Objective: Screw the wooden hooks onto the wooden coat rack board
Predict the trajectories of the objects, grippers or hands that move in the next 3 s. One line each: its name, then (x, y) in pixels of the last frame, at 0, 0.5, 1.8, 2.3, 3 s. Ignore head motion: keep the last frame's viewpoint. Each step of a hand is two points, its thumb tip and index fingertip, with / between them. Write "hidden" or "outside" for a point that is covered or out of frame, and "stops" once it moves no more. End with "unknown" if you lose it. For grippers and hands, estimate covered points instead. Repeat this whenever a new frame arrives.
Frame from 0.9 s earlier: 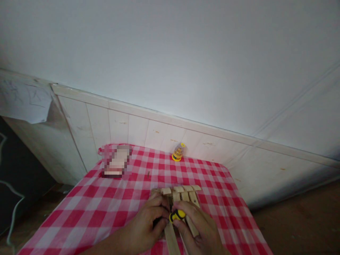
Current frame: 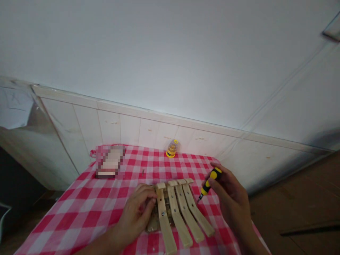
yellow and black screwdriver: (210, 182) (203, 197) (205, 182) (199, 183) (198, 184)
left hand: (155, 197)/(158, 199) (152, 195)/(155, 186) (160, 199)/(157, 199) (163, 195)/(163, 199) (163, 197)/(163, 200)
right hand: (210, 177)/(212, 165) (198, 201)/(197, 206) (204, 185)/(199, 174) (201, 186)/(194, 177) (201, 185)/(194, 177)

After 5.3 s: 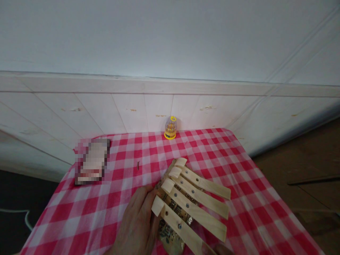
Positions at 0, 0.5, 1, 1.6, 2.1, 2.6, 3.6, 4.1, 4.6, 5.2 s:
yellow and black screwdriver: hidden hidden outside (252, 219) (261, 229) (270, 240) hidden hidden (166, 166) (184, 210)
wooden coat rack board with hooks: (183, 205) (184, 207) (183, 210) (182, 209) (181, 205) (181, 206) (182, 218) (180, 217) (185, 215) (183, 218)
left hand: (162, 206)/(165, 191) (159, 202)/(162, 194) (159, 202)/(165, 199) (159, 201)/(163, 197) (155, 202)/(157, 197) (158, 202)/(161, 197) (159, 200)/(165, 194) (159, 198)/(165, 194) (158, 198)/(165, 197) (158, 199)/(163, 199)

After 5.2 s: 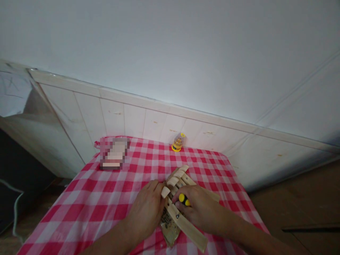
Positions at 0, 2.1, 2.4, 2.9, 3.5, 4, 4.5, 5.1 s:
yellow and black screwdriver: (185, 200) hidden (185, 204) (185, 202) (184, 201) (183, 201) (193, 194) (205, 188)

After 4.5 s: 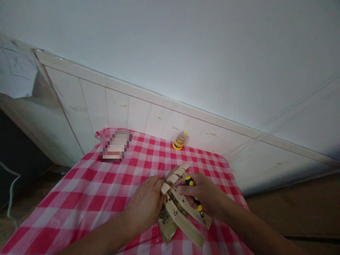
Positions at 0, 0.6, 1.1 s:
yellow and black screwdriver: (194, 193) (208, 188) (188, 187)
right hand: (177, 191)/(178, 190) (197, 184)/(192, 182) (183, 185)/(182, 182)

